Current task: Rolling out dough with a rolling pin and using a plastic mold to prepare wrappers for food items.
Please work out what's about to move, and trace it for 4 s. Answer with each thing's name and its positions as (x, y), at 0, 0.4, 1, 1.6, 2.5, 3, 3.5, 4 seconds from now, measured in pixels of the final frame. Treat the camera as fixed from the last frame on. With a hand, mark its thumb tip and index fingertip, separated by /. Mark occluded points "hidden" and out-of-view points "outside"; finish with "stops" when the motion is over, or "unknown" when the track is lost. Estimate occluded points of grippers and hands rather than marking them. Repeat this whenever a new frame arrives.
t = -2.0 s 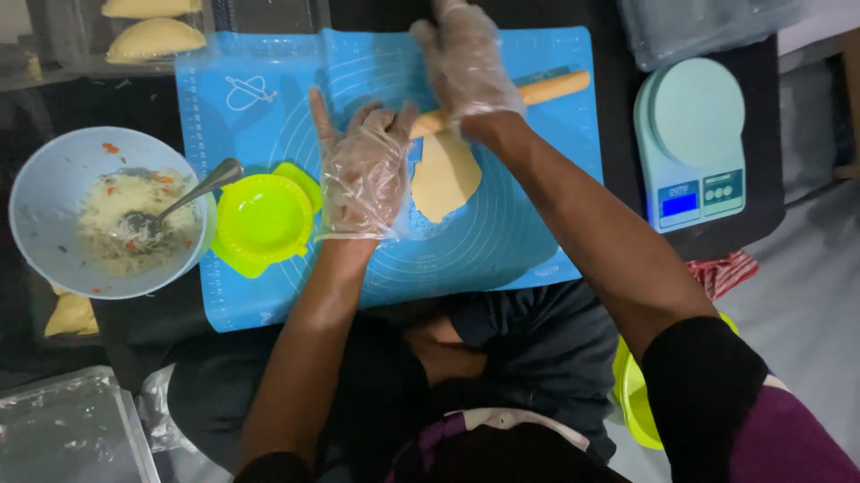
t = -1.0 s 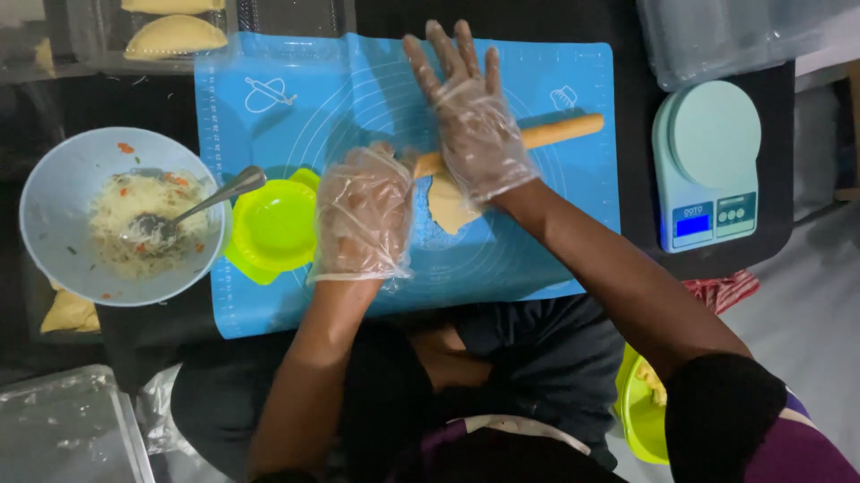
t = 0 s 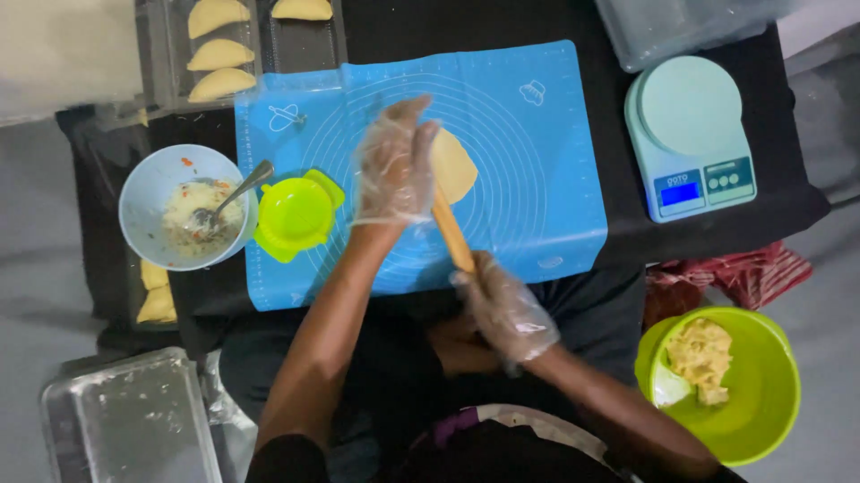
wooden rolling pin: (445, 221) (449, 228) (419, 235) (437, 235) (442, 230) (408, 230) (442, 225) (408, 212)
left hand: (433, 119)/(430, 107) (492, 153)/(463, 104) (448, 154)/(436, 102) (477, 158)/(454, 106) (494, 160)/(456, 107) (434, 155)/(416, 102) (481, 151)/(450, 104) (418, 143)/(393, 101)
right hand: (459, 275)/(460, 257) (446, 251)/(438, 253) (407, 279)/(402, 288) (419, 274)/(414, 293) (424, 270)/(422, 290) (392, 279)/(398, 299) (426, 271)/(434, 299) (393, 281)/(396, 301)

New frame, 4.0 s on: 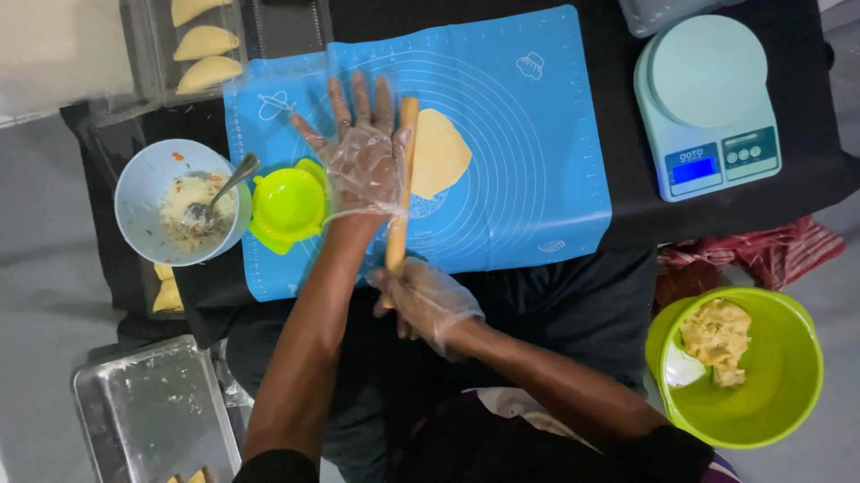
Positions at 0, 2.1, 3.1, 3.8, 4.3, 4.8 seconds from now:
wooden rolling pin: (400, 201) (538, 218) (447, 233) (467, 146) (475, 158) (489, 181)
left hand: (411, 126)/(384, 81) (598, 131)/(592, 71) (432, 163)/(404, 117) (419, 149)/(406, 104) (428, 166)/(403, 121) (442, 192)/(420, 141)
right hand: (383, 275)/(388, 294) (547, 265)/(542, 261) (474, 292)/(486, 257) (469, 133)/(469, 125) (481, 165)/(466, 151) (497, 190)/(492, 182)

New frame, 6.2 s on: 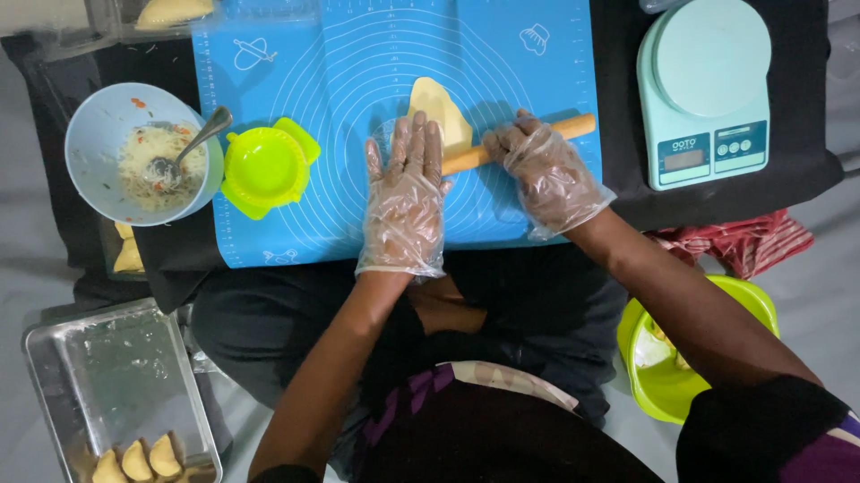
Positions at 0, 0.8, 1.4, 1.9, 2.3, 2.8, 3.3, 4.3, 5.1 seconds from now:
wooden rolling pin: (489, 153) (482, 195) (433, 207) (416, 189) (410, 194) (399, 200) (393, 201) (411, 194) (424, 196)
left hand: (448, 182)/(435, 122) (474, 259)/(461, 230) (429, 264)/(444, 244) (423, 267)/(432, 242) (416, 267)/(423, 247) (407, 262)/(417, 250) (399, 262)/(411, 260) (402, 251)/(428, 255) (428, 264)/(448, 269)
right hand: (505, 169)/(499, 151) (480, 229)/(488, 211) (440, 119)/(437, 78) (347, 117)/(349, 33) (346, 94)/(341, 21) (322, 96)/(339, 14) (321, 85)/(333, 15) (347, 90)/(349, 7) (364, 123)/(369, 28)

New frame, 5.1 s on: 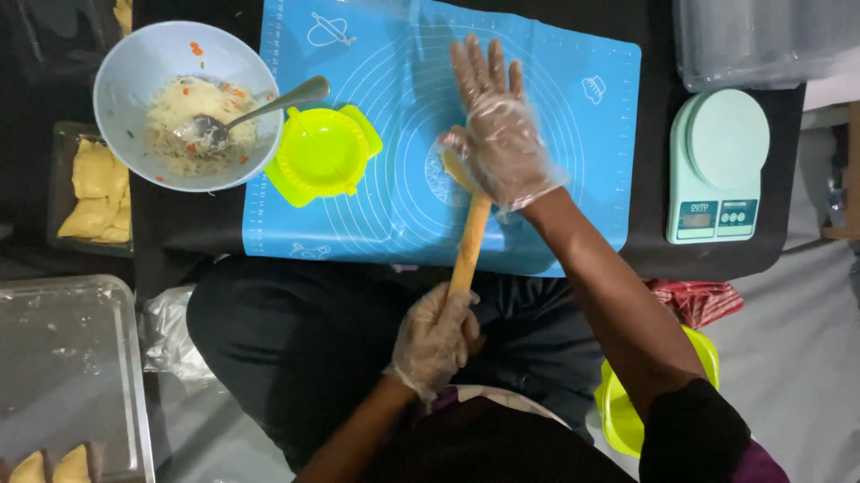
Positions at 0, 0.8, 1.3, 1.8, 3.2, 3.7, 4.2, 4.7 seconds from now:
wooden rolling pin: (474, 228) (443, 216) (455, 235) (444, 227) (476, 234) (469, 232) (443, 204) (461, 217)
left hand: (461, 295)/(474, 302) (433, 295)/(450, 298) (455, 301)/(462, 286) (446, 305)/(454, 306) (470, 303)/(476, 298) (445, 307)/(448, 311) (432, 263)/(434, 287) (429, 285)/(434, 295)
right hand: (430, 139)/(458, 47) (440, 86)/(454, 35) (377, 161)/(399, 54) (420, 111)/(457, 36) (403, 146)/(436, 56) (445, 98)/(488, 18) (397, 90)/(433, 6) (465, 71)/(528, 3)

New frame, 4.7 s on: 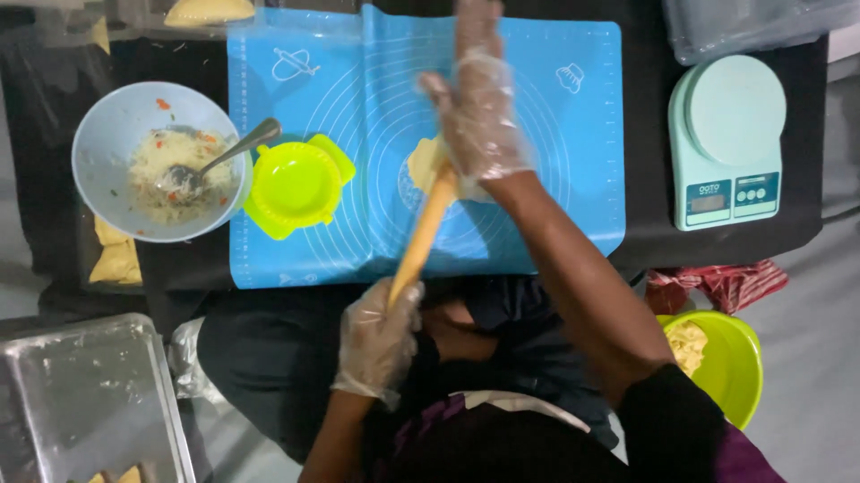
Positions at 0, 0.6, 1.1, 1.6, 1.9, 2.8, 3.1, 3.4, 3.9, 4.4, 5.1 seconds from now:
wooden rolling pin: (430, 223) (414, 223) (418, 213) (410, 225) (400, 223) (397, 231) (427, 223) (434, 227) (397, 232) (423, 249) (446, 241)
left hand: (411, 291)/(420, 299) (412, 292)/(404, 294) (400, 285)/(413, 295) (413, 298)/(408, 292) (391, 287)/(402, 305) (390, 294)/(400, 297) (410, 291)/(427, 294) (415, 293)/(435, 291) (380, 297)/(403, 303) (425, 329)/(440, 338) (494, 155)/(491, 92)
right hand: (413, 81)/(460, 2) (351, 126)/(370, 28) (423, 55)/outside (345, 130)/(361, 34) (347, 102)/(353, 4) (309, 140)/(319, 30) (393, 106)/(407, 12) (376, 152)/(384, 59) (315, 115)/(342, 6) (425, 310)/(421, 286) (441, 269)/(428, 268)

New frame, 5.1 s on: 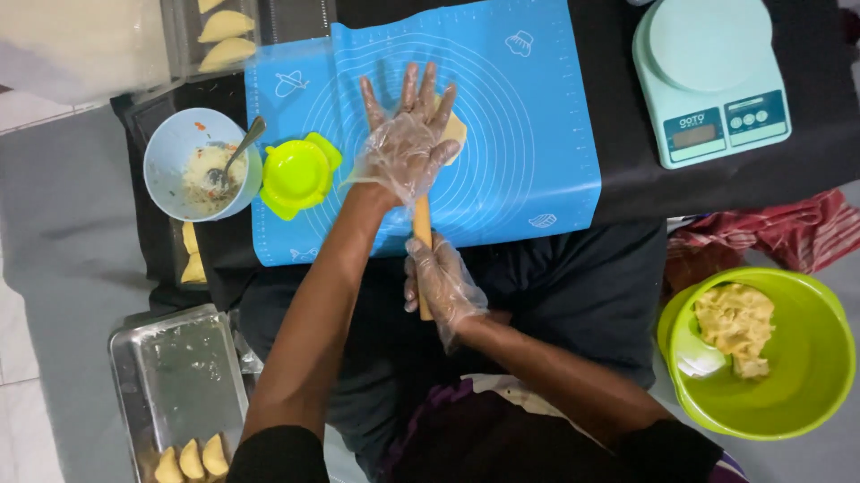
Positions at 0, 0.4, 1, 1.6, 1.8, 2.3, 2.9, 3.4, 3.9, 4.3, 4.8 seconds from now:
wooden rolling pin: (422, 221) (444, 221) (438, 227) (494, 197) (486, 187) (520, 187) (488, 179) (504, 174) (498, 172) (504, 180) (500, 172)
left hand: (458, 138)/(451, 84) (529, 155)/(526, 92) (473, 131)/(467, 77) (538, 130)/(543, 72) (463, 106)/(445, 64) (565, 116)/(549, 56) (519, 100)/(493, 50) (536, 98)/(520, 43) (547, 94)/(520, 47) (546, 107)/(534, 60) (546, 85)/(531, 44)
right hand: (412, 244)/(410, 247) (431, 263)/(428, 253) (431, 243)/(428, 247) (495, 246)/(490, 245) (495, 234)/(487, 239) (532, 211)/(528, 231) (515, 210)/(507, 236) (516, 218)/(524, 236) (524, 209)/(518, 231) (527, 220)/(529, 239) (522, 212)/(526, 227)

